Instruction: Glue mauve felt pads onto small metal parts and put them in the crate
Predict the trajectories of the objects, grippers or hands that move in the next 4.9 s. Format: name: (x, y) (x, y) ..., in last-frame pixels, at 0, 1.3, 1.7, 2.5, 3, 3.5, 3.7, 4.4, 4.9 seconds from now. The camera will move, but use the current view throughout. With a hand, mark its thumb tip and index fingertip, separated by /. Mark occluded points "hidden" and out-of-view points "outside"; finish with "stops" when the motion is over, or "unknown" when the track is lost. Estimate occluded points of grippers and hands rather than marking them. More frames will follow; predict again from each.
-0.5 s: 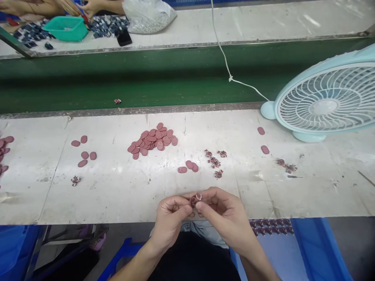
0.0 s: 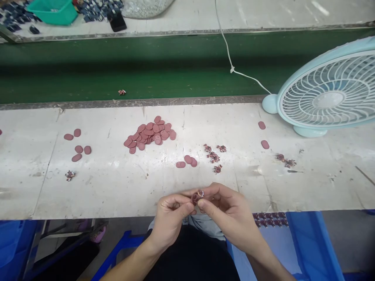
mauve oval felt pad: (195, 199) (271, 229) (257, 238) (257, 234) hidden hidden hidden hidden hidden
small red and silver metal part: (199, 195) (275, 226) (259, 238) (258, 232) hidden hidden hidden hidden hidden
mauve oval felt pad: (180, 165) (180, 164) (176, 166) (169, 166) (174, 194) (168, 198) (172, 195) (192, 196) (203, 203)
small red and silver metal part: (122, 92) (122, 92) (122, 92) (122, 92) (122, 92) (194, 84) (211, 127) hidden hidden
translucent glue bottle: (258, 171) (258, 171) (258, 171) (258, 171) hidden hidden hidden (271, 171) (252, 212)
left hand: (195, 203)/(194, 209) (182, 165)/(179, 162) (181, 170)/(177, 163) (171, 168)/(171, 161) (173, 194)/(176, 184) (167, 198)/(171, 189) (171, 195)/(174, 186) (190, 197)/(195, 188) (201, 205)/(205, 193)
right hand: (199, 201)/(197, 199) (275, 229)/(276, 225) (259, 238)/(259, 235) (263, 234)/(264, 233) (196, 117)/(195, 114) (187, 95)/(190, 91) (203, 128)/(205, 127) (279, 164)/(270, 162) (241, 209)/(239, 197)

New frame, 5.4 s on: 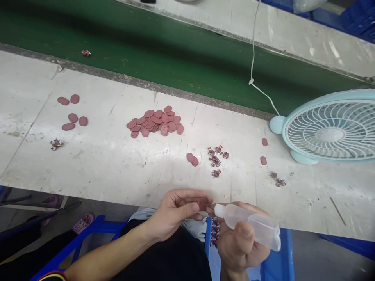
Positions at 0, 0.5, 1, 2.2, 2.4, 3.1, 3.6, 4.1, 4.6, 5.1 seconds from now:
mauve oval felt pad: (201, 203) (203, 204) (205, 205) (170, 178) (169, 178) (175, 187) (183, 199) (188, 201) (190, 205) (193, 209)
small red and silver metal part: (86, 53) (86, 53) (86, 53) (86, 53) outside (187, 189) (188, 197) (192, 200) (194, 202) (196, 205)
translucent glue bottle: (247, 223) (258, 232) (257, 234) hidden hidden (247, 180) stops
left hand: (201, 206)/(207, 194) (202, 206)/(207, 195) (203, 207)/(208, 196) (167, 175)/(175, 171) (167, 176)/(175, 174) (170, 190)/(176, 180) (182, 204)/(183, 191) (186, 206)/(184, 208) (187, 210)/(188, 212) (189, 214)/(189, 218)
right hand: (240, 218)/(240, 208) (251, 228)/(248, 211) (247, 229)/(248, 214) (123, 60)/(130, 54) (123, 54)/(129, 51) (185, 195)/(182, 188) (188, 204)/(184, 199) (194, 209)/(189, 201) (194, 209)/(190, 202) (198, 214)/(195, 208)

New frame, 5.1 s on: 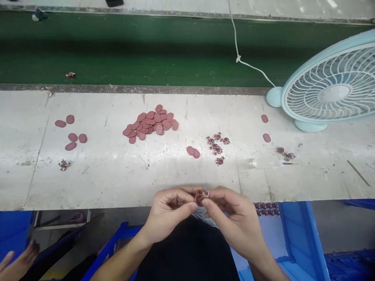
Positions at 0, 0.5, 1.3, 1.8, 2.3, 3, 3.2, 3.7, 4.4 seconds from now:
mauve oval felt pad: (199, 198) (198, 197) (200, 200) (226, 198) (264, 232) (243, 231) (244, 232) hidden hidden
small red and silver metal part: (204, 195) (204, 195) (206, 198) (233, 196) (267, 232) (245, 230) (246, 231) hidden hidden
translucent glue bottle: (253, 162) (253, 162) (253, 162) (253, 162) (253, 162) (253, 162) (253, 162) (253, 162) (266, 199)
mauve oval felt pad: (190, 151) (190, 151) (190, 151) (190, 151) (191, 151) (187, 162) (187, 165) (182, 179) (210, 192)
left hand: (197, 204)/(197, 208) (196, 206)/(197, 207) (199, 207)/(199, 210) (202, 184)/(202, 174) (198, 157)/(195, 151) (196, 170)/(194, 157) (196, 172)/(194, 163) (190, 183)/(186, 173) (210, 192)/(213, 183)
right hand: (205, 202)/(201, 197) (205, 203)/(201, 197) (206, 207)/(202, 202) (237, 200)/(233, 196) (267, 229)/(265, 229) (241, 230)/(244, 228) (242, 229)/(244, 227) (273, 221)/(262, 218) (268, 193)/(262, 184)

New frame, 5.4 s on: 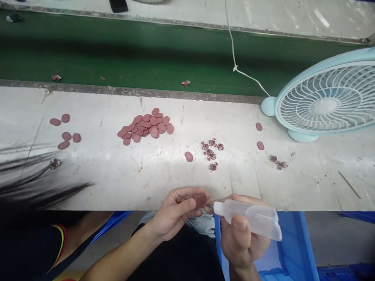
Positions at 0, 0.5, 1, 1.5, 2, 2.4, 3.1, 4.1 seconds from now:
translucent glue bottle: (247, 216) (253, 216) (255, 170) stops
mauve oval felt pad: (199, 200) (200, 200) (186, 186) (168, 181) (166, 183) (181, 199) (191, 199) (199, 202)
small red and silver metal part: (186, 83) (186, 83) (186, 83) (209, 74) (171, 174) (185, 200) (197, 197) (207, 198)
left hand: (198, 201)/(203, 191) (198, 200)/(203, 191) (182, 186)/(188, 179) (166, 178)/(172, 173) (164, 184)/(167, 176) (180, 203)/(180, 198) (189, 202)/(188, 204) (194, 201)/(198, 200)
right hand: (216, 219)/(216, 196) (242, 212)/(241, 196) (289, 180)/(269, 170) (203, 71)/(208, 69) (180, 181)/(183, 177) (186, 203)/(185, 196) (196, 200)/(195, 195) (209, 200)/(207, 195)

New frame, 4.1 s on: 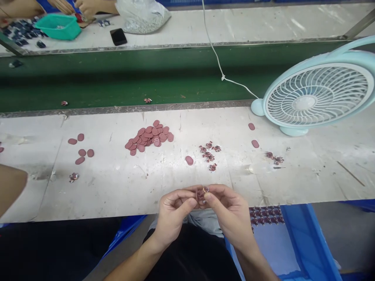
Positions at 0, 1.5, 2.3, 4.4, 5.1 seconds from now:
mauve oval felt pad: (198, 197) (256, 242) (255, 240) hidden hidden
small red and silver metal part: (203, 193) (258, 243) (256, 238) hidden hidden
small red and silver metal part: (148, 101) (148, 101) (148, 101) (200, 85) hidden
small red and silver metal part: (64, 103) (64, 103) (64, 103) (64, 103) (118, 69)
mauve oval felt pad: hidden hidden (187, 166) (167, 188) (165, 187)
bunch of mauve felt pads: hidden (164, 153) (169, 160) stops
left hand: (194, 198)/(198, 197) (192, 168)/(195, 162) (189, 171)/(189, 161) (172, 190)/(175, 183) (170, 189)/(173, 183)
right hand: (207, 195)/(205, 191) (255, 241)/(256, 238) (253, 242)/(256, 238) (190, 86)/(195, 81) (157, 101)/(160, 99)

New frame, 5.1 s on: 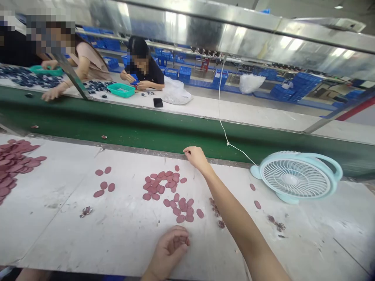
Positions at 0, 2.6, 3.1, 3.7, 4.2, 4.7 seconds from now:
translucent glue bottle: hidden hidden (258, 267) (270, 258) (262, 240) hidden
mauve oval felt pad: (180, 241) (216, 251) (216, 252) (216, 252) (208, 249) (192, 239)
left hand: (186, 245)/(188, 238) (214, 257)/(213, 246) (214, 258)/(213, 246) (213, 257)/(213, 246) (204, 253)/(204, 242) (190, 240)/(189, 233)

